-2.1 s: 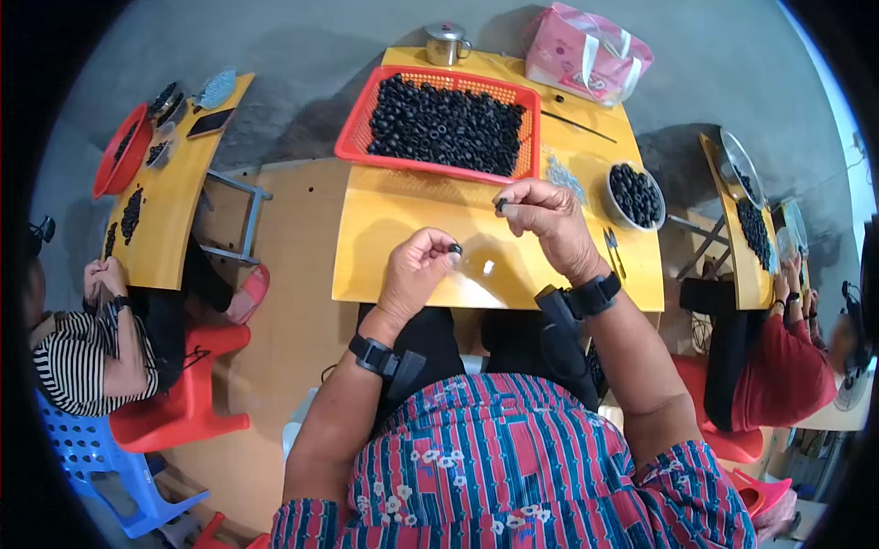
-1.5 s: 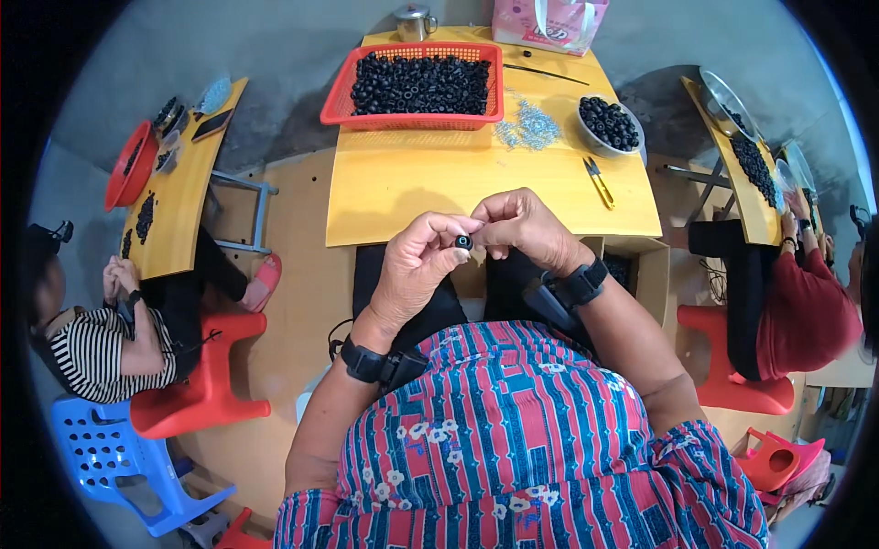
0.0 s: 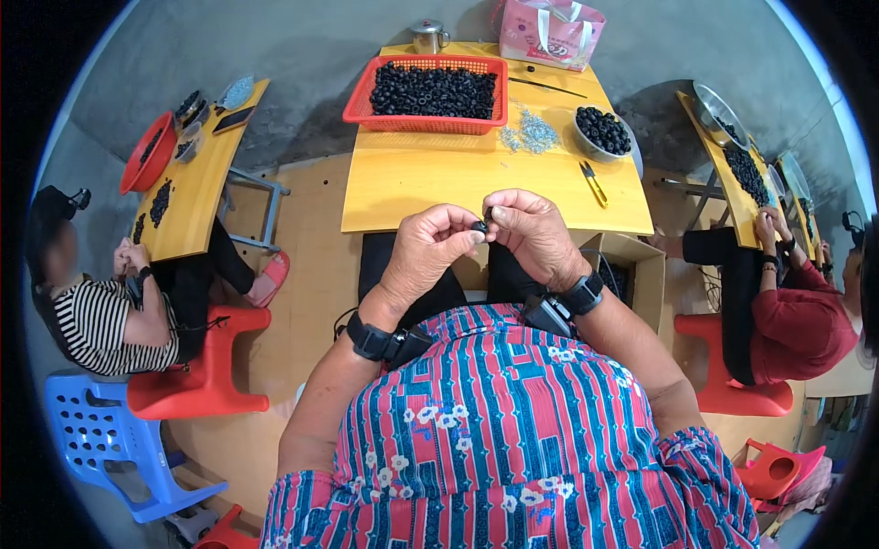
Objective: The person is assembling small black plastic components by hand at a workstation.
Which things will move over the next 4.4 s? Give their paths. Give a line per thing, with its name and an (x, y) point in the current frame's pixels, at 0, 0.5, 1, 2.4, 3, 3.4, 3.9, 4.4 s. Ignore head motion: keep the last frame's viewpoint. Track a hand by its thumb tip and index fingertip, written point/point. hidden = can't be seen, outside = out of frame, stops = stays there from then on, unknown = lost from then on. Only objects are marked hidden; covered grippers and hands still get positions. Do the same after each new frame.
small black plastic ring: (489, 213) (488, 217) (485, 217) (478, 219) (477, 218) (476, 219) (477, 229) (477, 231)
right hand: (499, 210)/(487, 201) (499, 214)/(485, 206) (495, 215)/(485, 206) (486, 216)/(476, 211) (487, 215)/(475, 212) (485, 214)/(472, 210) (487, 226)/(472, 228) (491, 224)/(471, 237)

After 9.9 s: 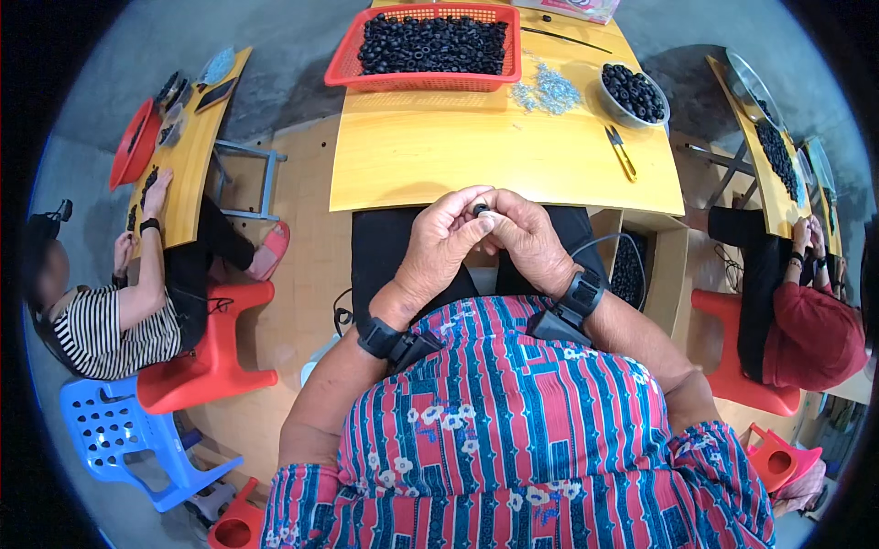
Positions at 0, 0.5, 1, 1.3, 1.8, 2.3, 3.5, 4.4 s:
left hand: (488, 218)/(490, 190) (480, 215)/(482, 199) (480, 216)/(478, 200) (481, 219)/(479, 204) (479, 224)/(477, 206) (477, 227)/(479, 210) (480, 222)/(472, 211) (479, 223)/(471, 213)
right hand: (484, 214)/(474, 218) (504, 193)/(486, 205) (499, 196)/(485, 213) (501, 200)/(490, 219) (499, 201)/(492, 228) (493, 207)/(485, 227) (500, 204)/(489, 206) (503, 203)/(490, 205)

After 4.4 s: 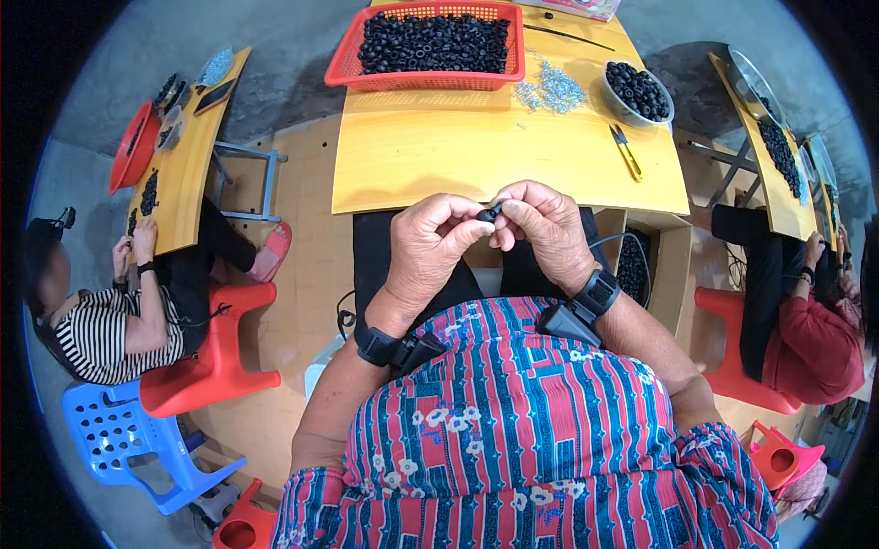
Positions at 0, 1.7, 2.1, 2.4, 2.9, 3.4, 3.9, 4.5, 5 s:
left hand: (484, 224)/(476, 214) (486, 225)/(478, 212) (484, 225)/(479, 211) (494, 225)/(494, 197) (496, 218)/(501, 196) (487, 217)/(494, 196) (481, 214)/(487, 195) (491, 209)/(498, 194) (488, 211)/(495, 202)
right hand: (509, 203)/(495, 205) (502, 205)/(489, 217) (500, 206)/(488, 225) (493, 212)/(484, 225) (492, 216)/(479, 217) (510, 192)/(495, 211) (507, 193)/(490, 210) (486, 209)/(474, 218) (487, 208)/(475, 217)

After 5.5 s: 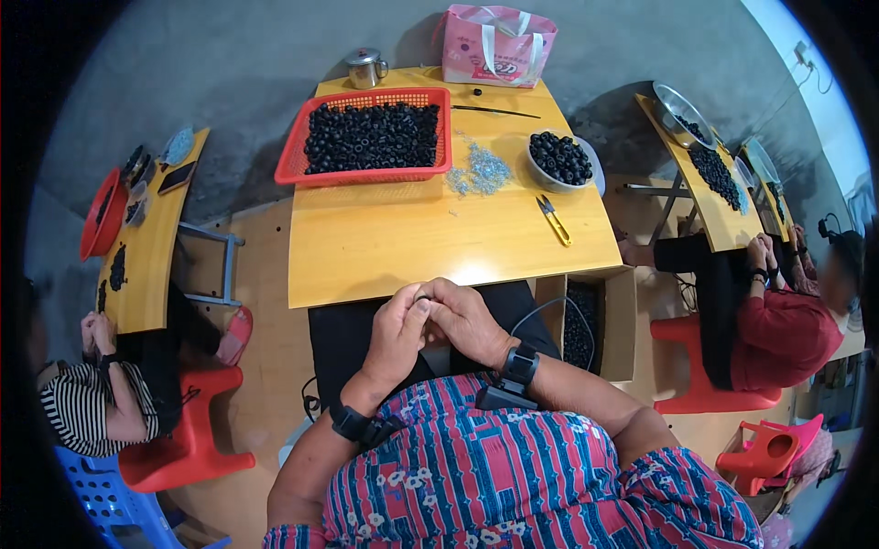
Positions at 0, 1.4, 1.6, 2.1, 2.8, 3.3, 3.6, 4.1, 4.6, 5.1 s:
right hand: (426, 302)/(421, 304) (437, 281)/(421, 277) (430, 289)/(418, 280) (430, 291)/(426, 284) (436, 286)/(424, 279) (437, 286)/(427, 278) (436, 289)/(428, 280) (433, 291)/(424, 282) (437, 288)/(425, 284) (433, 295)/(423, 309)

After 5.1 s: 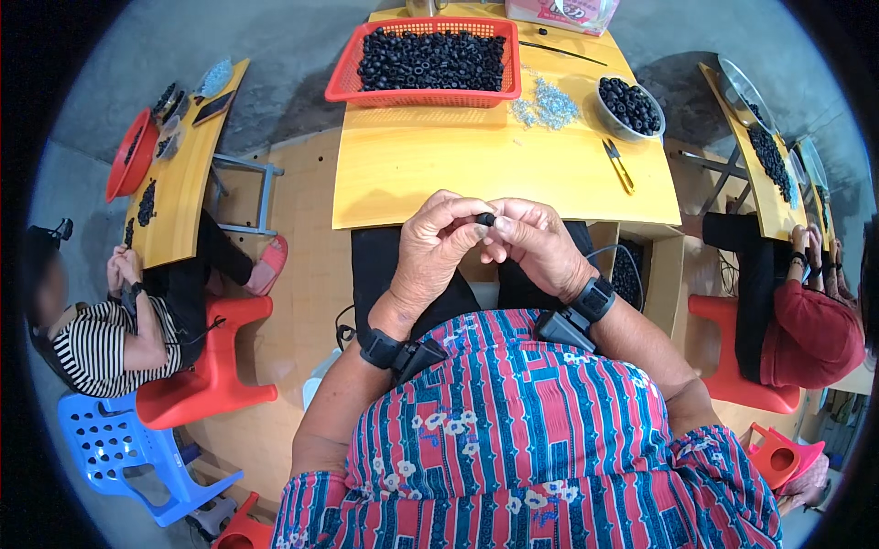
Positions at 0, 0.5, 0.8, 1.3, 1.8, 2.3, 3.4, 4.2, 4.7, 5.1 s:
left hand: (486, 230)/(487, 209) (496, 236)/(490, 189) (490, 235)/(495, 195) (478, 223)/(487, 193) (477, 218)/(491, 197) (480, 219)/(491, 196) (484, 231)/(483, 219) (491, 238)/(488, 204) (500, 234)/(500, 207) (488, 233)/(490, 210)
right hand: (498, 217)/(484, 232) (490, 230)/(486, 222) (491, 233)/(487, 223) (491, 236)/(485, 224) (488, 239)/(482, 223) (488, 235)/(487, 215) (501, 214)/(495, 232) (492, 229)/(484, 231) (492, 238)/(484, 229) (507, 218)/(491, 232)

